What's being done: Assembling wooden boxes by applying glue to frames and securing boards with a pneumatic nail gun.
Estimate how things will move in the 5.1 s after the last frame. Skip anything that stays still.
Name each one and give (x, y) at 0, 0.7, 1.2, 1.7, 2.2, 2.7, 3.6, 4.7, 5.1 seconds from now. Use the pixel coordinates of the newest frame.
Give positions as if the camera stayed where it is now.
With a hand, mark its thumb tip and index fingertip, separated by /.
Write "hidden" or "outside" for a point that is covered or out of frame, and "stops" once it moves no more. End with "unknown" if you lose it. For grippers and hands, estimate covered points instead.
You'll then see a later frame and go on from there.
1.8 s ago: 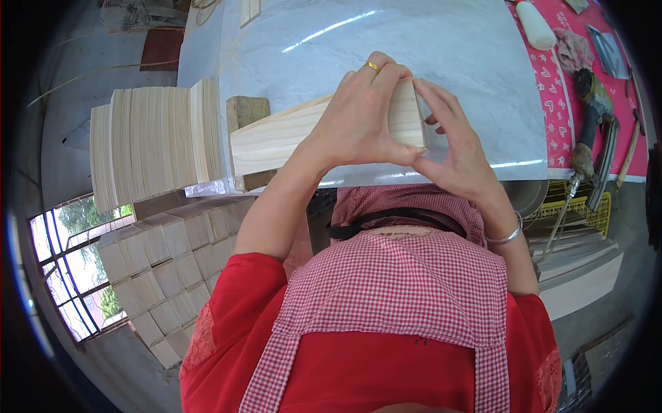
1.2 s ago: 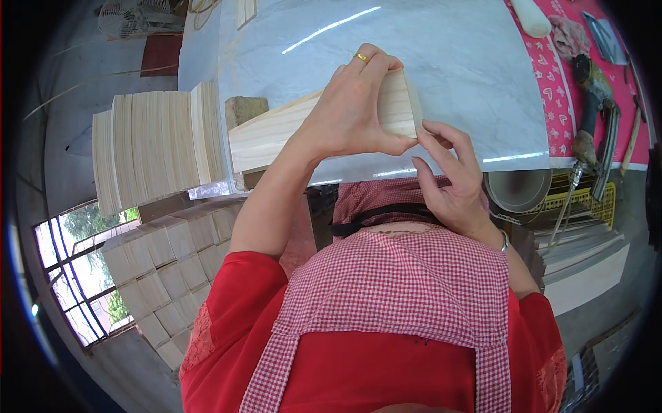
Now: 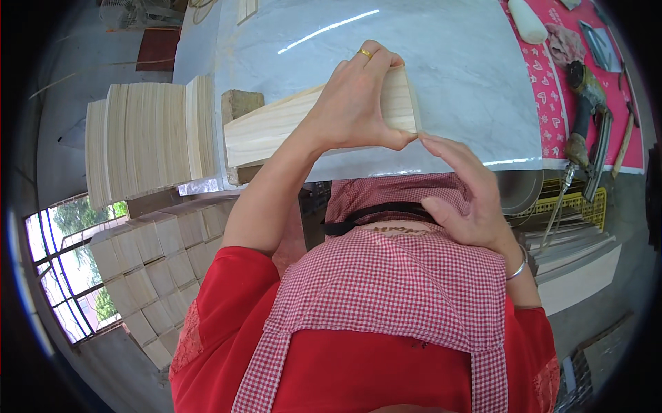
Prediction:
rectangular wooden box frame: (310, 119) (316, 119) (321, 115) (322, 114) (321, 116) (320, 117) (316, 120) (396, 104) (417, 99)
pneumatic nail gun: (588, 112) (588, 97) (565, 84) (514, 112) (490, 111) (477, 43) (461, 29) (563, 61) (486, 25)
left hand: (406, 131)/(397, 65) (416, 125)/(404, 59) (421, 124)/(408, 66) (422, 121)/(405, 72) (422, 117)/(405, 71) (420, 121)/(393, 73) (421, 123)/(398, 72) (367, 130)/(351, 99) (364, 59)/(377, 74)
right hand: (426, 207)/(433, 141) (578, 108)/(597, 107) (576, 124)/(587, 104) (537, 151)/(536, 103) (520, 148)/(512, 97) (507, 81)/(504, 41) (494, 65)/(487, 25) (580, 108)/(582, 61) (525, 80)/(511, 28)

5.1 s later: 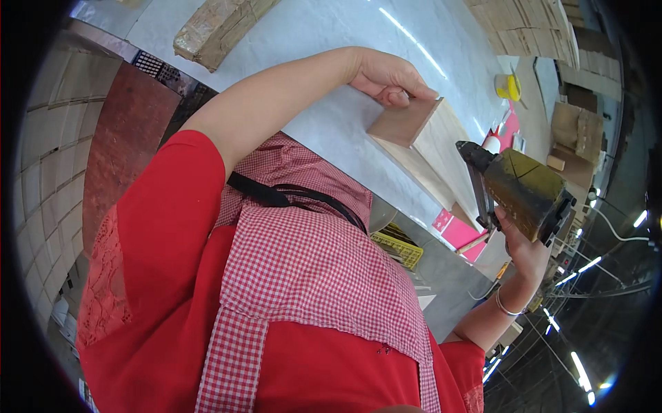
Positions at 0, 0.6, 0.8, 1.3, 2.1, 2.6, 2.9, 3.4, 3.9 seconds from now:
rectangular wooden box frame: (434, 155) (425, 153) (424, 153) (427, 150) (430, 151) (430, 152) (426, 154) (424, 163) (421, 165)
pneumatic nail gun: (517, 191) (507, 162) (500, 158) (504, 157) (514, 137) (512, 137) (518, 147) (502, 172) (499, 173)
left hand: (436, 94)/(425, 107) (424, 97)/(405, 96) (423, 97)/(407, 100) (386, 150)/(428, 92) (388, 152)/(428, 95) (388, 153)/(428, 95) (387, 154)/(426, 88) (391, 122)/(411, 84) (392, 120)/(409, 86)
right hand: (498, 215)/(515, 194) (489, 190)/(508, 164) (484, 189)/(500, 161) (487, 187)/(500, 160) (493, 159)/(510, 134) (491, 161)/(506, 137) (491, 172)/(510, 149) (478, 207)/(496, 176) (475, 208)/(495, 177)

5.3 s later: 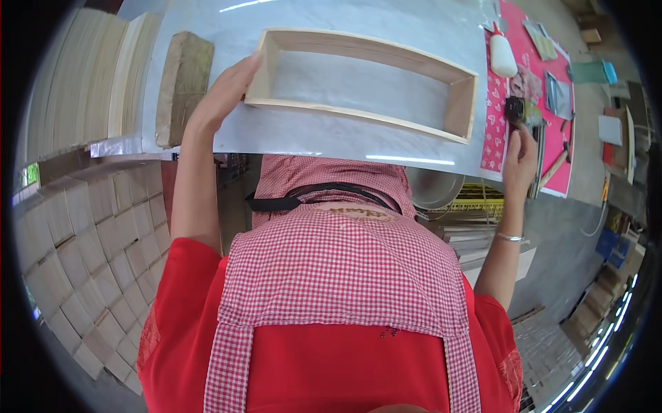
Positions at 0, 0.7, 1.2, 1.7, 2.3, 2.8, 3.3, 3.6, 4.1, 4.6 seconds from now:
rectangular wooden box frame: (364, 85) (368, 77) (365, 70) stops
white glue bottle with red nozzle: (502, 54) (502, 54) (500, 50) (459, 60) (333, 99) (332, 70) (326, 28) (348, 27) (429, 46) (497, 82)
left hand: (255, 54)/(264, 63) (228, 28)/(257, 39) (213, 68)/(219, 75) (252, 103)/(247, 100) (255, 116)/(252, 106) (253, 117)/(250, 107) (255, 118)/(251, 110) (252, 118)/(252, 111) (249, 119)/(251, 113) (243, 118)/(246, 112)
right hand: (514, 136)/(526, 126) (509, 74)/(478, 81) (486, 57)/(509, 61) (465, 71)/(483, 58) (333, 113)/(357, 66) (329, 78)/(356, 40) (319, 34)/(349, 3) (340, 30)/(372, 1) (424, 48)/(454, 31) (498, 82)/(519, 73)

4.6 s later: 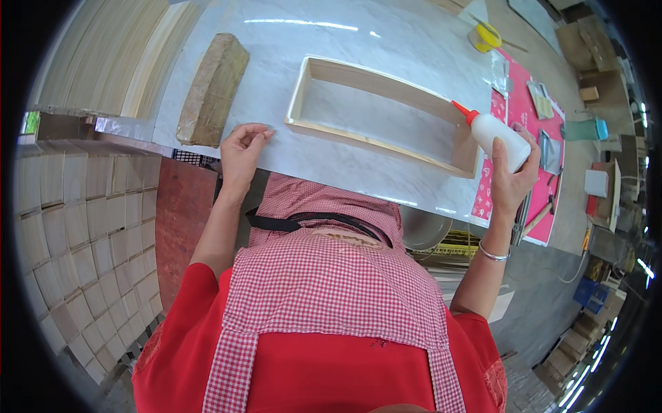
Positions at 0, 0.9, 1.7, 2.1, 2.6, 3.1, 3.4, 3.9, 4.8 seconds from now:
white glue bottle with red nozzle: (498, 139) (516, 187) (368, 137) (374, 141) (453, 180) (499, 211) (511, 217) (521, 135) (501, 114)
left hand: (261, 134)/(266, 128) (257, 133)/(262, 126) (267, 131)/(265, 122) (266, 133)/(270, 125) (260, 132)/(267, 125) (256, 131)/(262, 122) (255, 131)/(260, 122) (255, 132)/(256, 126) (238, 121)/(237, 125)
right hand: (498, 139)/(518, 133) (516, 187)/(537, 182) (367, 144)/(399, 116) (371, 144)/(401, 118) (452, 182)/(480, 164) (504, 210)/(520, 202) (513, 216)/(529, 211) (516, 135)/(532, 143) (540, 242)/(549, 250)

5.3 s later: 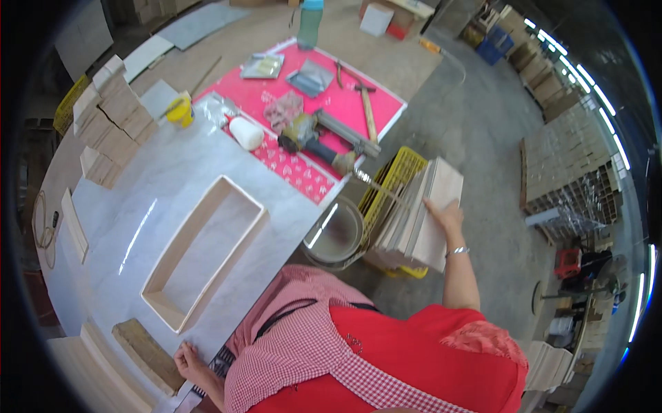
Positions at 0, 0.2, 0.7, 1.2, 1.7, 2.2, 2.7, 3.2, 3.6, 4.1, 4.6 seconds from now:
pneumatic nail gun: (321, 142) (321, 142) (321, 142) (321, 142) (321, 142) (321, 142) (321, 142) (321, 142) (307, 139) (327, 122) (305, 176)
thin plywood board: (439, 212) (448, 206) (189, 264) (176, 287) (189, 264) (195, 260) (198, 257) (199, 254) (200, 254) (198, 249) (202, 247)
left hand: (182, 346)/(184, 349) (180, 345)/(183, 346) (195, 336)/(180, 331) (187, 329)/(177, 326) (184, 331)/(177, 331) (183, 333)/(177, 334) (183, 334)/(176, 334) (184, 336)/(176, 336) (181, 335)/(161, 329) (236, 238)/(203, 211) (237, 241)/(211, 211)
right hand: (425, 203)/(453, 203) (434, 192)/(461, 192) (252, 242)/(186, 206) (219, 261)/(156, 255) (217, 261)/(162, 254) (217, 266)/(166, 255) (280, 203)/(278, 197) (272, 206)/(273, 201) (313, 161)/(312, 138) (322, 138)/(327, 125) (305, 204)/(313, 194)

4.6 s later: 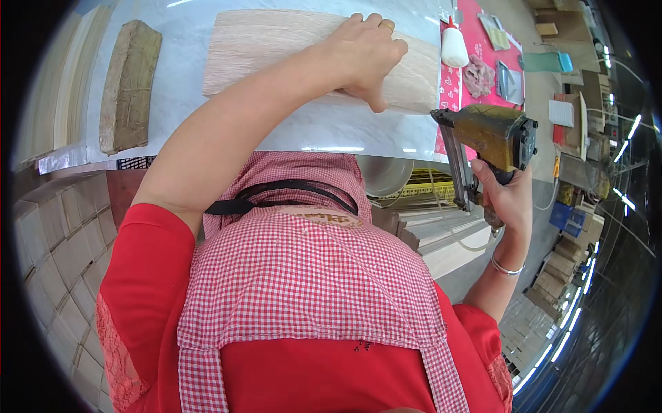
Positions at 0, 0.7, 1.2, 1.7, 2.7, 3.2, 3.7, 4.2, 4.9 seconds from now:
rectangular wooden box frame: hidden hidden hidden hidden hidden hidden (304, 50) (332, 67) (332, 73)
pneumatic nail gun: (488, 145) (488, 145) (442, 120) (439, 113) (303, 88) (307, 87) (451, 111) (466, 160) (466, 150)
thin plywood board: (323, 57) (336, 60) (331, 51) (327, 53) (294, 48) (295, 45) (322, 22) (367, 47) (367, 51)
left hand: (372, 96)/(385, 51) (334, 80)/(359, 24) (267, 87)/(263, 36) (271, 88)/(269, 33) (248, 95)/(251, 43) (244, 91)/(248, 45) (329, 152)/(314, 96) outside outside
right hand: (473, 160)/(480, 160) (467, 162)/(476, 163) (430, 149)/(441, 140) (429, 139)/(439, 143) (315, 125)/(336, 115) (322, 121)/(346, 110) (441, 139)/(452, 127) (452, 180)/(463, 167) (453, 170)/(464, 153)

